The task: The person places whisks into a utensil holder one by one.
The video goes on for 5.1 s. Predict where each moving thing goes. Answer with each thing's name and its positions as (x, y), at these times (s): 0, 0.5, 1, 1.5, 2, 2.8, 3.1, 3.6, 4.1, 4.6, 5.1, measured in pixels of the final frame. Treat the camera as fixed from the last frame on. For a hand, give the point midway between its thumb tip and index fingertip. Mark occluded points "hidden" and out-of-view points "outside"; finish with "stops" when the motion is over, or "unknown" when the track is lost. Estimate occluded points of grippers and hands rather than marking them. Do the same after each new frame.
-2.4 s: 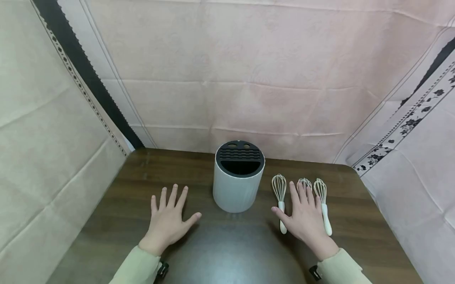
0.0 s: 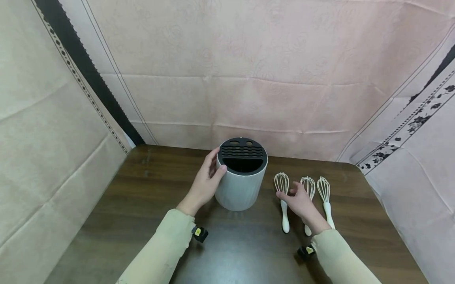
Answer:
white whisk: (284, 201) (284, 201) (284, 201) (288, 195) (290, 180) (298, 152) (298, 143) (287, 136) (277, 138) (266, 140) (246, 144)
right hand: (285, 187) (284, 192) (286, 192) (289, 186) (293, 173) (300, 148) (302, 140) (291, 134) (279, 136) (269, 136) (248, 142)

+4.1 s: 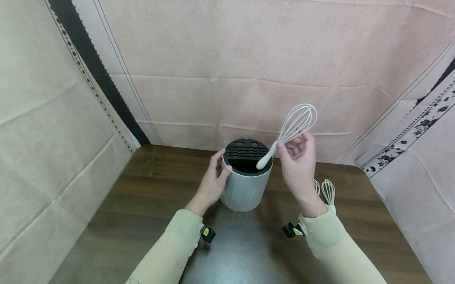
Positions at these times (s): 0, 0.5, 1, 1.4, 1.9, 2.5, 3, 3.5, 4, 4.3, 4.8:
white whisk: (284, 138) (273, 139) (253, 144) (241, 152) (236, 156) (234, 160) (236, 160) (246, 163) stops
right hand: (285, 137) (275, 136) (253, 142) (242, 149) (238, 153) (236, 155) (239, 155) (259, 154) (293, 160) (304, 168) (320, 180)

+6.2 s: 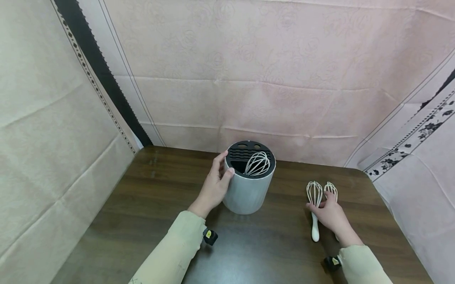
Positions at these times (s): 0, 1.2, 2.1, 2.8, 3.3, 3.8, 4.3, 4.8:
white whisk: (314, 209) (318, 190) (323, 153) (320, 144) (316, 140) (291, 133) (259, 138) (250, 143)
right hand: (316, 198) (319, 184) (321, 150) (318, 142) (316, 136) (293, 131) (259, 135) (252, 139)

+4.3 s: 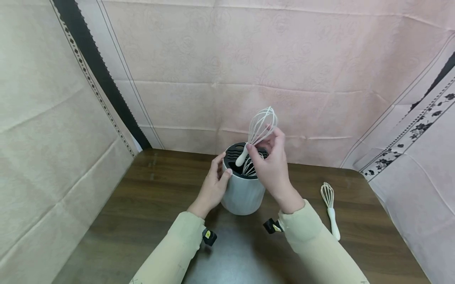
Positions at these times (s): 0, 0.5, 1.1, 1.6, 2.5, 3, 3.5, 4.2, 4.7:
white whisk: (255, 139) (246, 144) (245, 145) (242, 154) (241, 160) stops
right hand: (256, 136) (248, 140) (247, 142) (244, 143) (243, 150) (263, 155) (283, 169) (314, 185) (329, 192)

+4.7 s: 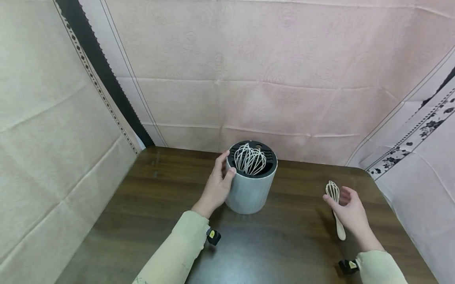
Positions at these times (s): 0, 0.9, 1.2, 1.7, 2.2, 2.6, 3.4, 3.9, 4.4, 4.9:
white whisk: (336, 209) (335, 208) (335, 209) (335, 208) (335, 207) (326, 184) (316, 161) (322, 156) (309, 155) (286, 156)
right hand: (335, 191) (332, 207) (332, 209) (333, 209) (334, 207) (324, 181) (312, 162) (312, 156) (300, 154) (282, 157)

